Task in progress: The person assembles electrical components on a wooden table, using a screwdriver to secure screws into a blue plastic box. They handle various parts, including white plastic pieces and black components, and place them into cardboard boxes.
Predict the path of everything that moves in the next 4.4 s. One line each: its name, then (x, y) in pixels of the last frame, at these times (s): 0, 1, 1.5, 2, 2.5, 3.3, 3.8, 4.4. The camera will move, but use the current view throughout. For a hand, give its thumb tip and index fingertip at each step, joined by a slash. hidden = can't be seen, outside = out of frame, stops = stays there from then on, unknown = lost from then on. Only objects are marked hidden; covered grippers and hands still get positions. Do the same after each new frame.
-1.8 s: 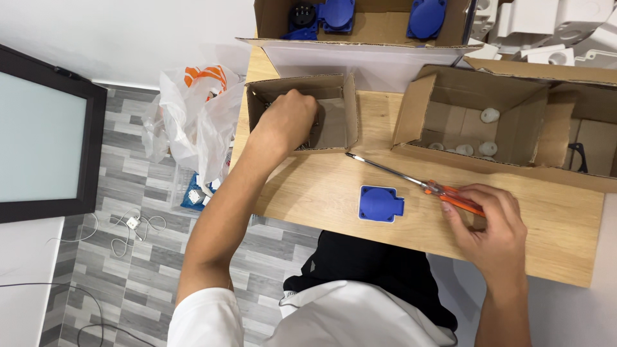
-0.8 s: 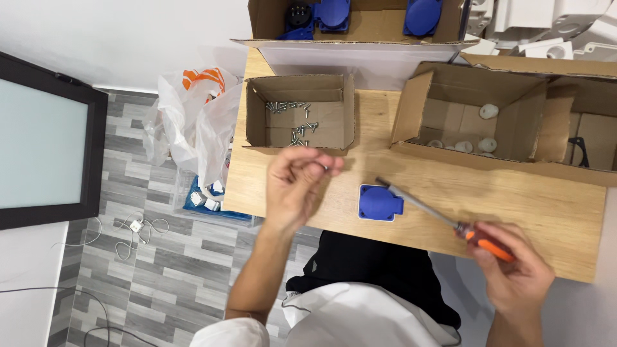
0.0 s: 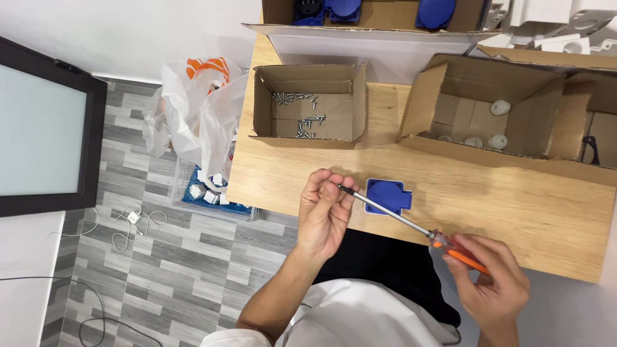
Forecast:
orange-handled screwdriver: (422, 230) (468, 222) (482, 219) (490, 233) (555, 245) (515, 194) (489, 194) (474, 191)
blue-lidded socket box: (387, 197) (387, 197) (387, 197) (387, 197) (387, 197) (393, 174) stops
small silver screw: (336, 185) (405, 159) (425, 148) (375, 174) (408, 207) (414, 181) (413, 184) hidden
left hand: (335, 192)/(331, 179) outside outside unknown
right hand: (450, 258)/(463, 242) (484, 256)/(506, 244) (495, 254)/(517, 245) (536, 274)/(581, 266) outside (520, 220)/(530, 167) (486, 224)/(585, 189) (456, 220)/(512, 187)

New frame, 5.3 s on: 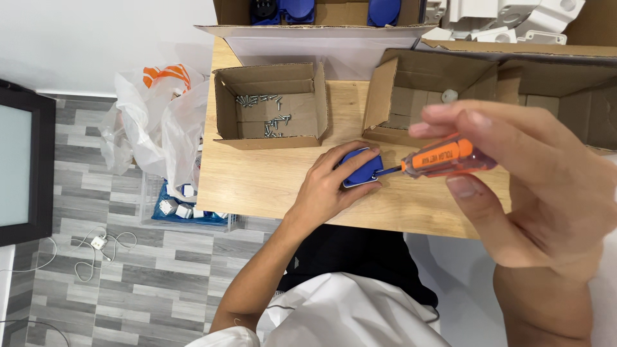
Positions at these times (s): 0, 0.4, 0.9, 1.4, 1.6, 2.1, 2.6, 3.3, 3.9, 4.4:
orange-handled screwdriver: (429, 162) (427, 171) (426, 169) (424, 170) (422, 169) (419, 172) (414, 167) (417, 167) stops
right hand: (462, 168)/(473, 126) (425, 194)/(470, 142) (424, 189)/(470, 144) (423, 178)/(469, 139) (433, 185)/(459, 141) (400, 195)/(447, 146) (401, 182)/(447, 142) (421, 182)/(438, 140) (455, 184)/(444, 125) (457, 192)/(449, 132)

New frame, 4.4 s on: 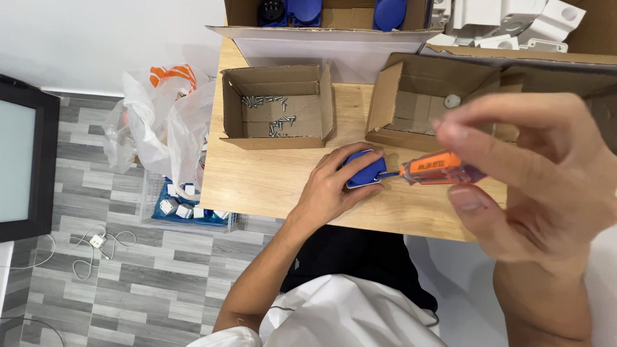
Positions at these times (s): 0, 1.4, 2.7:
orange-handled screwdriver: (424, 170) (415, 175) (533, 175)
right hand: (461, 191)/(454, 133) (432, 184)/(436, 156) (611, 173)/(581, 141)

